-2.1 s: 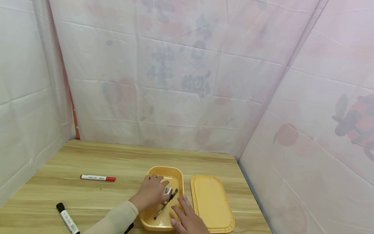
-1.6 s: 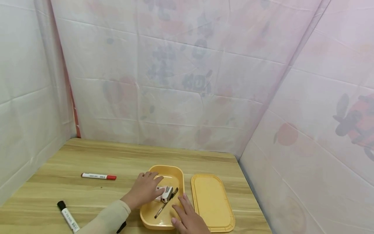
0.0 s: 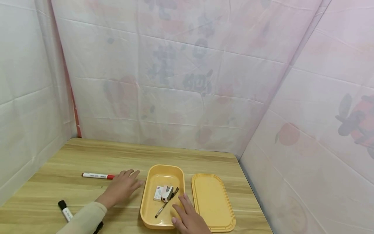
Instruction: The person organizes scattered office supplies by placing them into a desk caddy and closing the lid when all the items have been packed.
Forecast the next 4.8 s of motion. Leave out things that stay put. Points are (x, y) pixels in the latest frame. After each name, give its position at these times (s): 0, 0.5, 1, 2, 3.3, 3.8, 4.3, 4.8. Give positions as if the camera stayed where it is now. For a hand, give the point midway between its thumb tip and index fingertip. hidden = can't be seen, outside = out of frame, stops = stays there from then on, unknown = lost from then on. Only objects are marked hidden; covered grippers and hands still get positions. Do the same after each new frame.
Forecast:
white marker with red cap: (99, 175) (99, 175) (99, 175) (99, 176) (108, 178) (108, 178) (111, 178) (118, 177)
left hand: (142, 178) (130, 178) (123, 179) (111, 179) (110, 181) (111, 179) (113, 181) (122, 180)

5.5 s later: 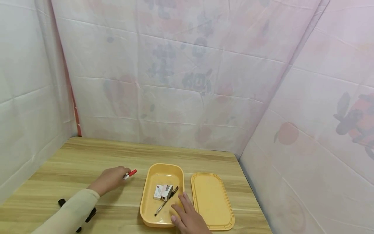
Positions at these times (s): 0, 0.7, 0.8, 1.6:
white marker with red cap: (126, 176) (138, 173) (139, 173) (150, 174)
left hand: (130, 181) (140, 177) (142, 177) (155, 175)

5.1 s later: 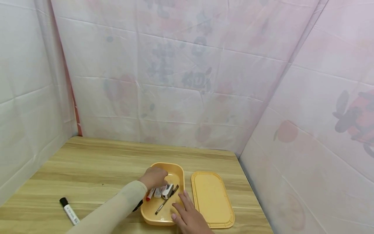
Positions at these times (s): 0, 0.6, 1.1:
left hand: (168, 185) (164, 177) (156, 173)

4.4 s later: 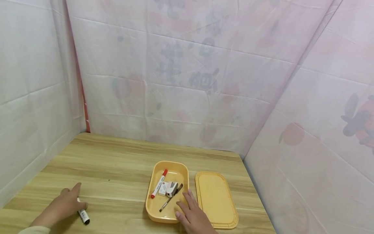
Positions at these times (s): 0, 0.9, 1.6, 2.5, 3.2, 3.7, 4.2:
white marker with black cap: (81, 209) (83, 212) (81, 201) (91, 194) (111, 180) (130, 172) (144, 174)
left hand: (85, 198) (97, 201) (98, 200) (105, 195) (129, 178) (147, 168) (159, 168)

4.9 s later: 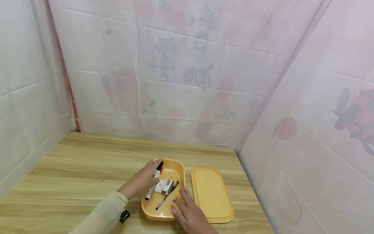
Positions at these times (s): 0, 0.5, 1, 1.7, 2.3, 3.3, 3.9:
white marker with black cap: (154, 181) (155, 186) (155, 186) (159, 190) (154, 191) stops
left hand: (163, 171) (163, 174) (161, 174) (162, 177) (165, 178) (185, 190) (205, 195)
right hand: (176, 208) (176, 209) (176, 208) (176, 208) (176, 208) (181, 203) (198, 194)

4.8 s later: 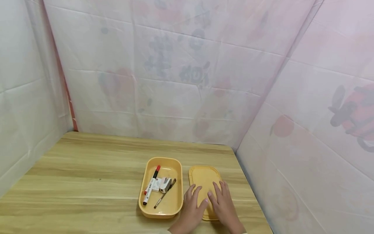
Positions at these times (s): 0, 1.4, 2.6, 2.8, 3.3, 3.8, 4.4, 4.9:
left hand: (208, 195) (199, 192) (196, 193) (196, 192) (195, 193) (199, 194) (200, 193) (202, 191)
right hand: (215, 190) (223, 196) (224, 195) (224, 195) (225, 194) (227, 196) (228, 196) (229, 194)

